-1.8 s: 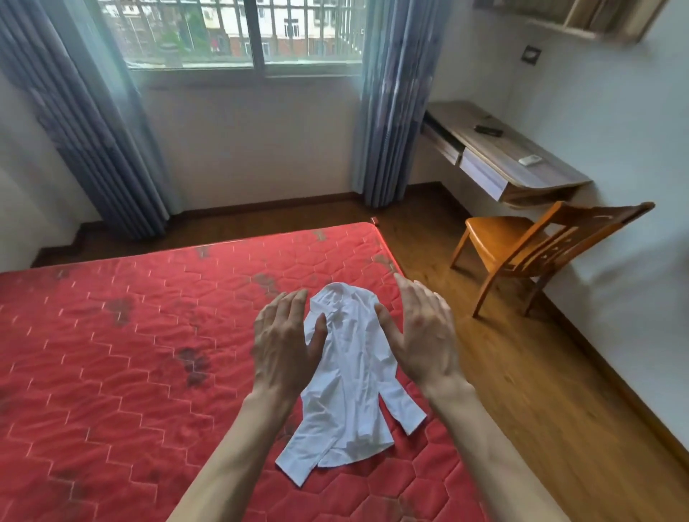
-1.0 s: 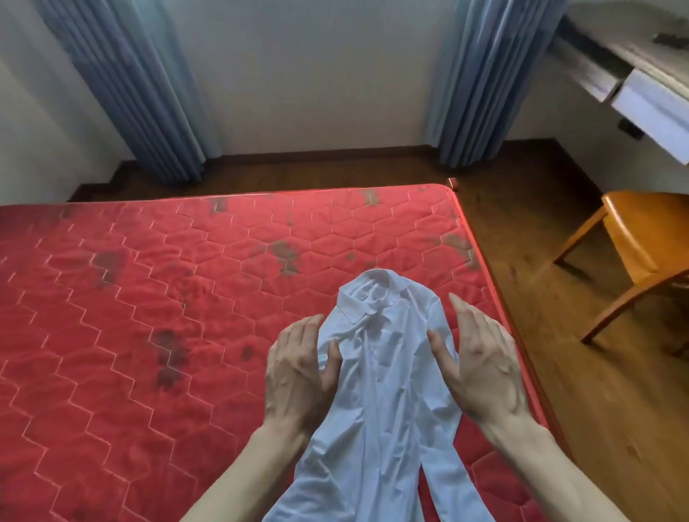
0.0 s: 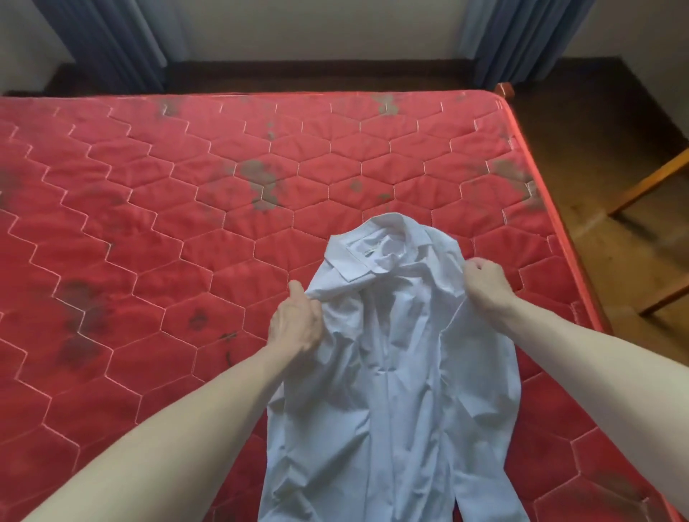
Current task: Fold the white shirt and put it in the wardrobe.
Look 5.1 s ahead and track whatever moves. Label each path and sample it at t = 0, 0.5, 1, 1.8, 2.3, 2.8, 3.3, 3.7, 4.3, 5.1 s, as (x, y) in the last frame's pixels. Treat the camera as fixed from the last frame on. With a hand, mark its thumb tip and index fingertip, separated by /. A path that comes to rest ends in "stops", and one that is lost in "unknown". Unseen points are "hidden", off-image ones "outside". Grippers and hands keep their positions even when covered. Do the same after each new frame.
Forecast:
white button-up shirt: (385, 382) (396, 428) hidden hidden hidden hidden hidden hidden outside (144, 487)
left hand: (308, 299)/(302, 301) (271, 298)/(224, 334) unknown
right hand: (473, 274)/(460, 282) (652, 268)/(590, 258) unknown

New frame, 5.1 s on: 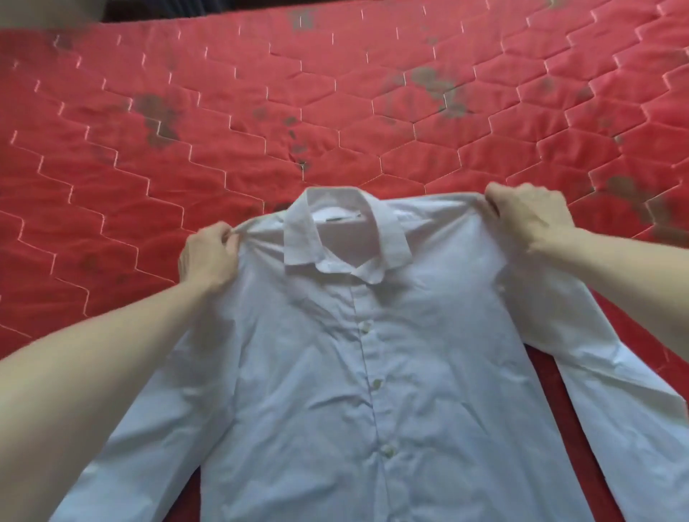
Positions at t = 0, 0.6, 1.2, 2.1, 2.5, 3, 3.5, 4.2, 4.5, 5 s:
white button-up shirt: (377, 398) (375, 398) (326, 375) (384, 362) (382, 343) (388, 381) stops
left hand: (233, 234)/(235, 247) (398, 298)/(395, 264) (485, 307)/(458, 271) (531, 292)/(499, 261) (538, 268)/(504, 246) (571, 273)/(528, 243) (543, 362)/(498, 324) (334, 411)/(326, 370) (175, 423)/(181, 383) (107, 403)/(102, 418)
right hand: (480, 196)/(500, 207) (541, 280)/(543, 274) (586, 347)/(549, 288) outside outside outside (538, 311)/(520, 272) (349, 329)/(334, 297) (263, 330)/(269, 288) (264, 328)/(270, 284)

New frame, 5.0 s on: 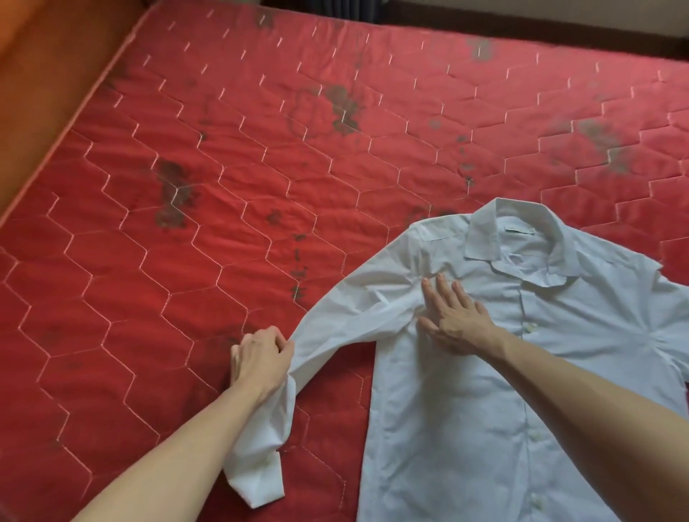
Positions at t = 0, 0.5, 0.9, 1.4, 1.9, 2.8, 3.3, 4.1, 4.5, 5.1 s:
white button-up shirt: (522, 387) (517, 387) (503, 375) (492, 360) (465, 339) (467, 351) (521, 395) (473, 393) (492, 396) (497, 393)
left hand: (286, 339)/(281, 350) (273, 269)/(245, 270) (226, 299)/(208, 306) (212, 278)/(180, 278) (147, 265)/(126, 282) (152, 313)/(140, 313) (380, 294)/(394, 291) (444, 300)/(422, 267) (397, 278)/(402, 236) (395, 233)/(395, 243)
right hand: (419, 314)/(426, 277) (385, 281)/(379, 249) (403, 246)/(385, 228) (423, 229)/(415, 229) (337, 299)/(345, 264) (322, 303)/(345, 261) (367, 268)/(355, 277) (642, 309)/(646, 324) (669, 325)/(657, 339) (686, 329)/(672, 342)

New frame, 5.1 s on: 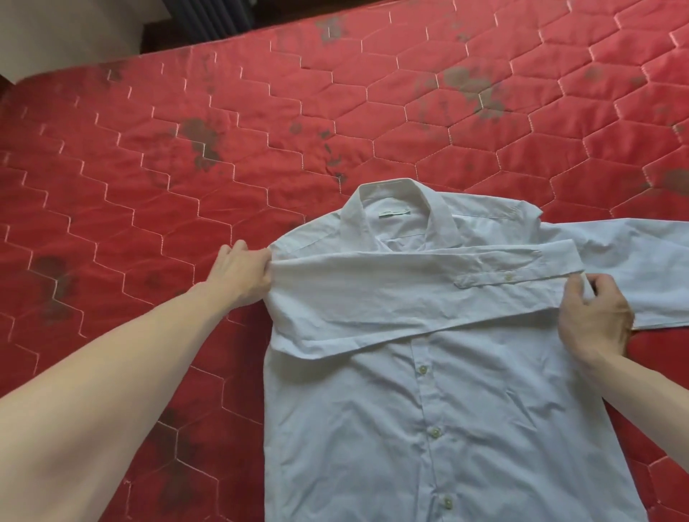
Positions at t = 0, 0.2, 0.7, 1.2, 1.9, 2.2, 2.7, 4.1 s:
white button-up shirt: (428, 387) (422, 390) (427, 379) (422, 373) (413, 369) (414, 375) (408, 374) (396, 348)
left hand: (261, 264)/(262, 275) (238, 260)/(244, 256) (269, 360)/(258, 343) (242, 355)/(242, 368) (255, 291)/(257, 303) (238, 309)/(241, 321) (277, 297)/(255, 280) (549, 309)/(522, 260)
right hand: (580, 275)/(573, 290) (549, 287)/(561, 285) (328, 292)/(323, 276) (262, 263)/(267, 266) (356, 292)/(347, 270) (499, 274)/(540, 260) (521, 257)/(521, 263) outside

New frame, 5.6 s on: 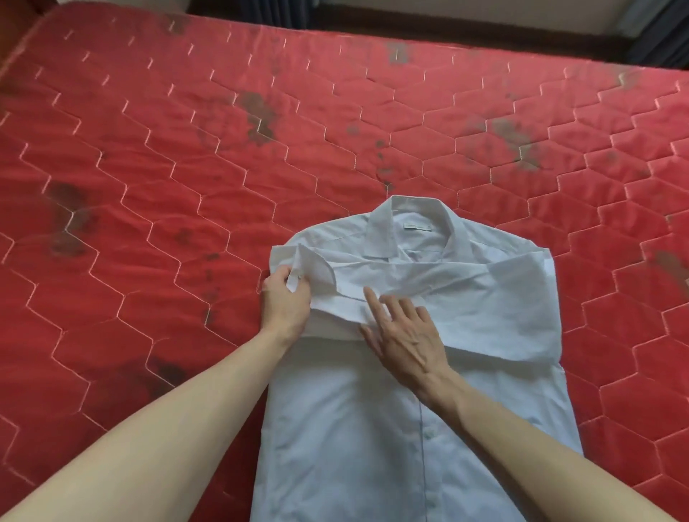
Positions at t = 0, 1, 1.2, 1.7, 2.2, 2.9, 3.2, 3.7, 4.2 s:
white button-up shirt: (420, 387) (420, 375) (420, 375) (420, 375) (407, 376) (407, 384) (411, 393) stops
left hand: (299, 282)/(299, 292) (334, 294)/(322, 260) (335, 294)/(322, 260) (353, 312)/(340, 278) (354, 308)/(335, 277) (351, 309)/(341, 273) (352, 316)/(343, 283) (371, 389)/(362, 349) (364, 510)/(357, 457)
right hand: (366, 325)/(372, 290) (505, 283)/(527, 259) (517, 276)/(531, 254) (529, 365)/(553, 312) (561, 353)/(565, 321) (566, 279)/(566, 282) (533, 312)/(528, 283) (524, 351)/(541, 318) (537, 484)/(552, 445)

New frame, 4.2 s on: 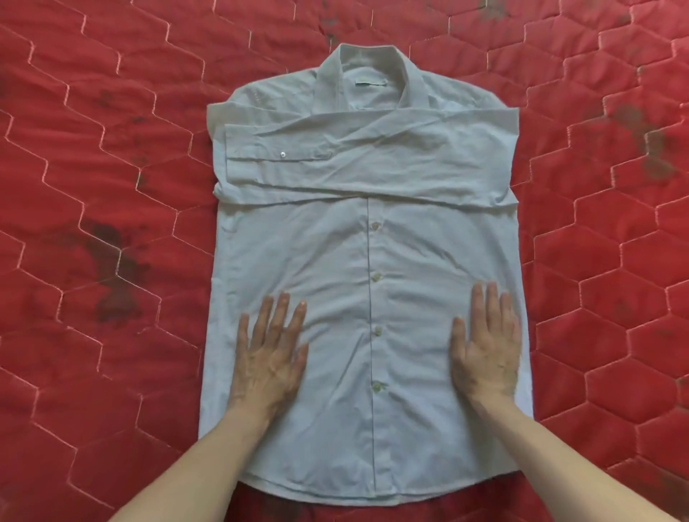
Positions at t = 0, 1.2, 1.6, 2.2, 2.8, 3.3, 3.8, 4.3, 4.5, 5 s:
white button-up shirt: (368, 280) (371, 275) (370, 283) (369, 217) (368, 204) (369, 201) (368, 195) stops
left hand: (301, 345)/(296, 306) (246, 419)/(215, 418) (220, 415)/(215, 422) (216, 249)/(210, 246) (261, 203)/(258, 211) (326, 269)/(352, 255) (269, 195)/(268, 169) (216, 136)/(214, 152) (296, 191)/(293, 173) (291, 220)/(281, 187)
right hand: (461, 320)/(481, 288) (505, 420)/(522, 418) (532, 422)/(527, 425) (524, 240)/(528, 230) (483, 216)/(481, 204) (405, 222)/(398, 207) (422, 195)/(426, 162) (452, 197)/(454, 167) (445, 214)/(440, 185) (458, 220)/(458, 185)

